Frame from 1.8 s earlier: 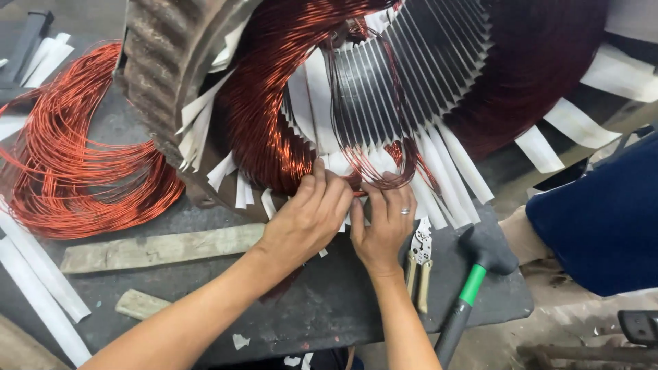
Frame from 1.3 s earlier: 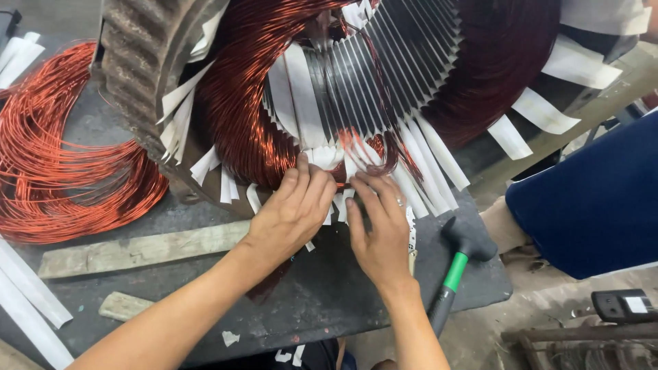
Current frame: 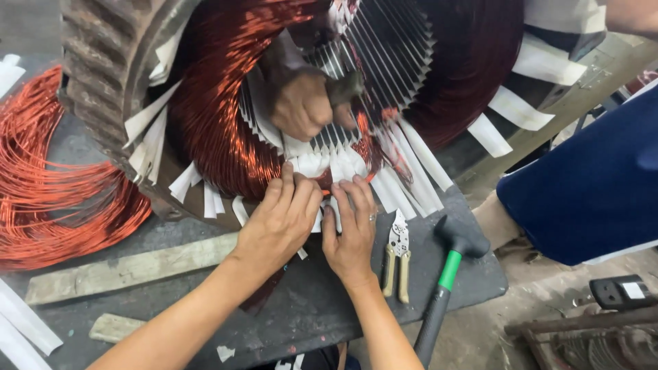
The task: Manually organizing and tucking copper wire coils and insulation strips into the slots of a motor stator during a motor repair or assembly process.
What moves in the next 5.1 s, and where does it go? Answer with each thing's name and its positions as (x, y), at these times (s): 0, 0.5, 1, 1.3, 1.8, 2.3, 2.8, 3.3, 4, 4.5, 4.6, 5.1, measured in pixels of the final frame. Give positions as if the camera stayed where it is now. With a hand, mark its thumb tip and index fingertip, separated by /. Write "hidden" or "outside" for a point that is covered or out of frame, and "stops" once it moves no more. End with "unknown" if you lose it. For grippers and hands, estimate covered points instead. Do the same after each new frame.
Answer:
right hand: (330, 206)/(334, 184) (331, 204)/(334, 184) (333, 204)/(334, 183) (333, 207)/(335, 186) (334, 203)/(336, 184) (333, 205)/(335, 184) (436, 257)/(427, 239) (405, 269)/(392, 243) (337, 199)/(338, 187) stops

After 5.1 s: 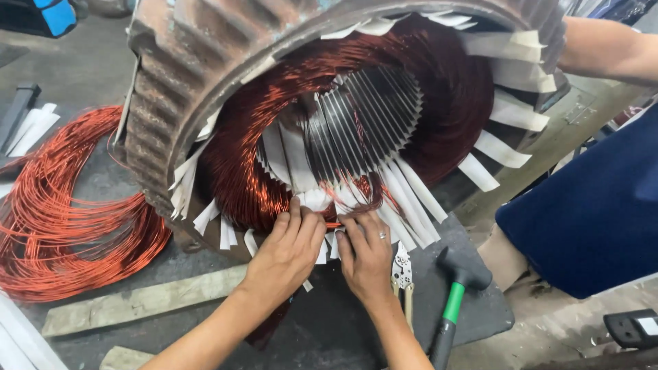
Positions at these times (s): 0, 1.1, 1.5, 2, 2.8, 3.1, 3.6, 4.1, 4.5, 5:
left hand: (316, 237)/(313, 219) (318, 235)/(313, 216) (317, 235)/(313, 219) (314, 233)/(317, 212) (332, 236)/(317, 215) (331, 229)/(315, 216) (336, 229)/(315, 224) (334, 226)/(315, 225) (331, 226)/(315, 221) (335, 231)/(317, 217)
right hand: (341, 231)/(341, 217) (354, 242)/(349, 227) (339, 228)/(334, 213) (333, 229)/(320, 222) (342, 232)/(336, 223) (339, 229)/(334, 220) (349, 222)/(340, 217) (342, 230)/(340, 220) (339, 226)/(339, 219) (345, 223)/(341, 216)

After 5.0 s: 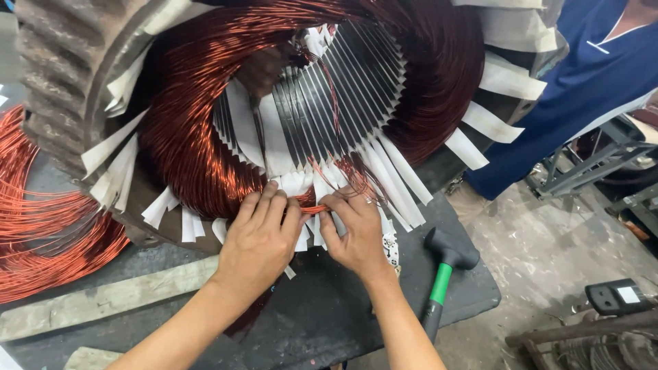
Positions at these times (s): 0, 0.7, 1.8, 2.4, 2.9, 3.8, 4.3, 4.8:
left hand: (311, 217)/(292, 203) (307, 224)/(289, 204) (291, 220)/(289, 201) stops
right hand: (322, 209)/(318, 201) (317, 214)/(316, 204) (314, 215)/(319, 201) (310, 215)/(315, 203) stops

